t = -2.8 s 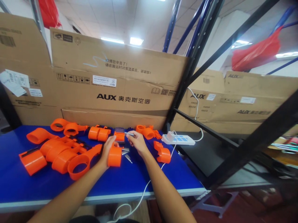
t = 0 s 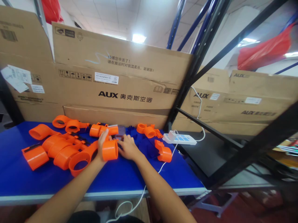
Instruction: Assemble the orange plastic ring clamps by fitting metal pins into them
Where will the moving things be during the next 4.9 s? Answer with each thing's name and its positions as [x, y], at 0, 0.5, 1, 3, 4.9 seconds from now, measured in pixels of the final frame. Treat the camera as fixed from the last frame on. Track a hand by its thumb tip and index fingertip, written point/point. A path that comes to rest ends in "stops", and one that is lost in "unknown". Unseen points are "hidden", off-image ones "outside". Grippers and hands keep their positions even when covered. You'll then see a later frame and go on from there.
small black plastic insert: hidden hidden [123, 143] hidden [121, 132]
right hand: [117, 147]/[115, 141] [116, 148]/[116, 142] [120, 146]/[121, 142] [132, 141]/[133, 138] [125, 136]/[128, 135]

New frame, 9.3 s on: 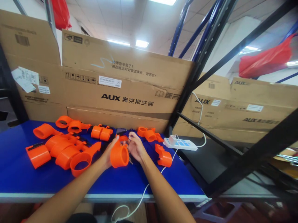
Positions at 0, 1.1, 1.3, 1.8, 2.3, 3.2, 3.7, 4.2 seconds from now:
orange plastic ring clamp: [119, 155] [121, 163] [121, 163] [120, 157] [119, 158] [120, 157] [120, 158] [121, 160]
dark blue plastic cover: hidden hidden hidden [135, 142] [133, 147] [138, 138] [129, 137] [132, 133]
left hand: [119, 135]/[124, 140] [125, 141]/[127, 142] [125, 141]/[127, 143] [116, 134]/[122, 138] [116, 134]/[122, 138] [118, 134]/[122, 139] [116, 134]/[121, 138] [119, 134]/[125, 137]
right hand: [129, 137]/[130, 135] [126, 138]/[125, 133] [125, 138]/[125, 134] [133, 143]/[133, 140] [133, 148]/[129, 147] [135, 136]/[133, 135] [138, 132]/[133, 128] [130, 135]/[132, 126]

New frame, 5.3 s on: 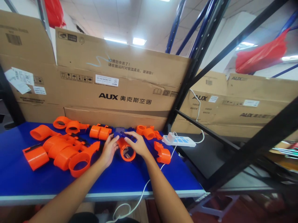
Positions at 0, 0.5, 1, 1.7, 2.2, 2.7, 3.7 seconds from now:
orange plastic ring clamp: [127, 151] [127, 148] [116, 139] [114, 139] [128, 142] [130, 148] [124, 140]
dark blue plastic cover: [121, 134] [123, 136] [123, 139] [122, 140] [127, 129] hidden hidden
left hand: [119, 136]/[117, 134] [119, 138]/[115, 129] [119, 138]/[114, 130] [118, 137]/[113, 131] [118, 137]/[119, 132] [120, 137]/[121, 135] [96, 150]/[98, 142]
right hand: [126, 138]/[124, 133] [125, 140]/[125, 130] [120, 147]/[122, 133] [119, 148]/[121, 133] [131, 133]/[129, 133] [128, 133]/[123, 140] [127, 132]/[124, 131]

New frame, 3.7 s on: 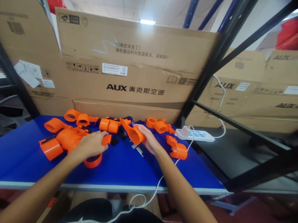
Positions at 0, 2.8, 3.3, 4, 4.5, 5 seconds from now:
orange plastic ring clamp: [135, 134] [86, 152] stops
orange plastic ring clamp: [94, 156] [112, 135] [117, 140] [118, 141] [119, 143] [121, 144]
thin silver metal strip: hidden hidden hidden [134, 141] [136, 131] [140, 124]
left hand: [107, 143]/[108, 135] [111, 118]/[114, 118] [118, 121]/[115, 125] [120, 123]/[117, 126] [122, 124]/[120, 126] [124, 126]/[123, 123]
right hand: [139, 126]/[134, 125] [126, 143]/[124, 135] [127, 141]/[127, 138] [137, 142]/[137, 140] [140, 133]/[137, 128] [143, 125]/[141, 124]

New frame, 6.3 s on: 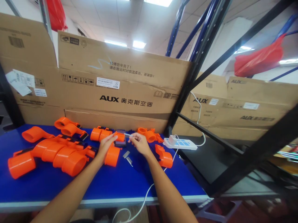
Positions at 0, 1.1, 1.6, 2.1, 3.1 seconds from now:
orange plastic ring clamp: [112, 155] [117, 156] hidden hidden [120, 158]
small black plastic insert: hidden hidden hidden [123, 149] [122, 136]
right hand: [130, 137]/[130, 138] [129, 137]/[127, 137] [118, 153]/[116, 146] [122, 150]/[122, 148] [127, 139]/[126, 135]

